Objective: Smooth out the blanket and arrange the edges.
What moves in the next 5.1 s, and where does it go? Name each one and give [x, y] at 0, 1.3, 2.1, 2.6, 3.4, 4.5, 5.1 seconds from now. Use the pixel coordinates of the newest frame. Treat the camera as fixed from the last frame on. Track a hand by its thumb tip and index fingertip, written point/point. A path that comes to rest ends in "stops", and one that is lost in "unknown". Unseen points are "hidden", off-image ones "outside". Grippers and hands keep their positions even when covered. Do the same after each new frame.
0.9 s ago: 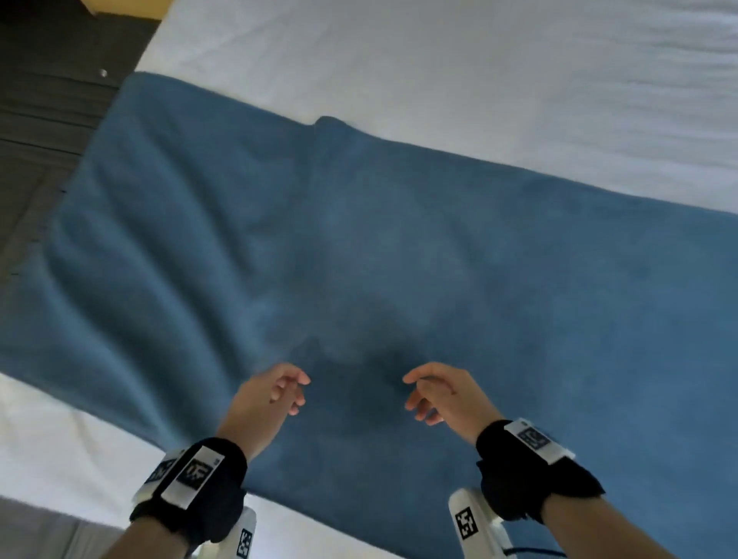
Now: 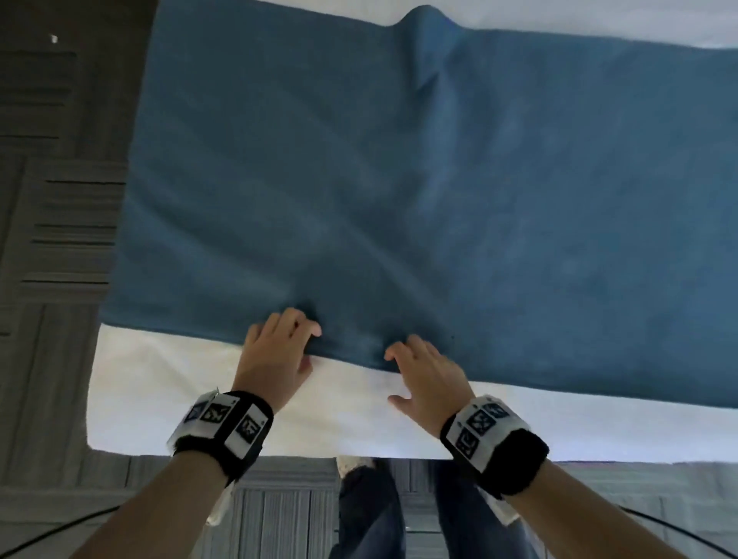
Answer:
blue blanket: [461, 202] [421, 211] [413, 226] [413, 226] [413, 226] [395, 239] [370, 215]
left hand: [300, 375]/[312, 344] [140, 367]/[145, 365] [139, 301]/[161, 306] [153, 225]/[163, 228] [154, 149]/[160, 156] [187, 21]/[203, 9] [134, 127]/[177, 124]
right hand: [389, 391]/[388, 356] [340, 372]/[335, 354] [309, 280]/[311, 282] [301, 223]/[297, 227] [243, 214]/[233, 211] [202, 177]/[205, 171] [135, 335]/[152, 383]

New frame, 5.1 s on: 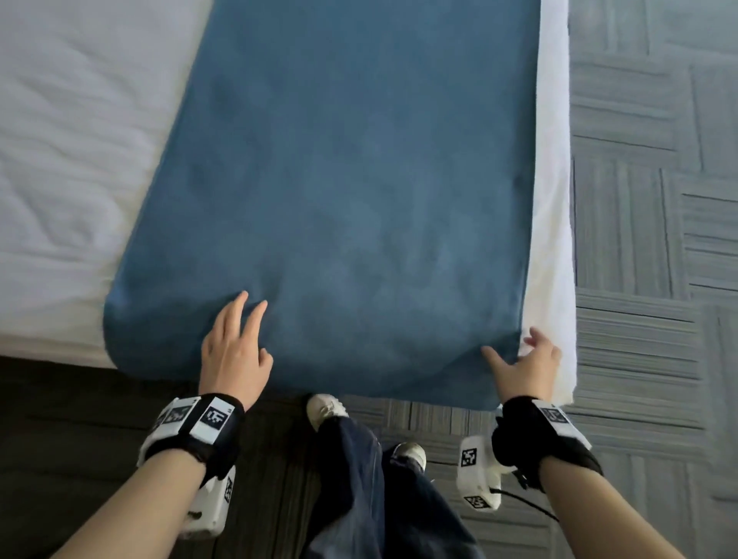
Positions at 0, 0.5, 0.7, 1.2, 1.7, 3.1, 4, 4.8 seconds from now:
blue blanket: [352, 173] [358, 179] [364, 185] [358, 198] [355, 187] [359, 167] [359, 168] [359, 177]
left hand: [259, 355]/[262, 307] [188, 327]/[168, 292] [145, 293]/[112, 281] [108, 286]/[109, 304] [112, 282]/[111, 291] [125, 268]/[122, 273] [253, 141]/[244, 113] [205, 261]/[207, 223]
right hand: [485, 349]/[527, 332] [520, 360]/[515, 367] [521, 358]/[515, 369] [515, 366]/[511, 379] [517, 344]/[515, 357] [513, 320]/[524, 325] [450, 171]/[466, 141] [425, 294]/[452, 260]

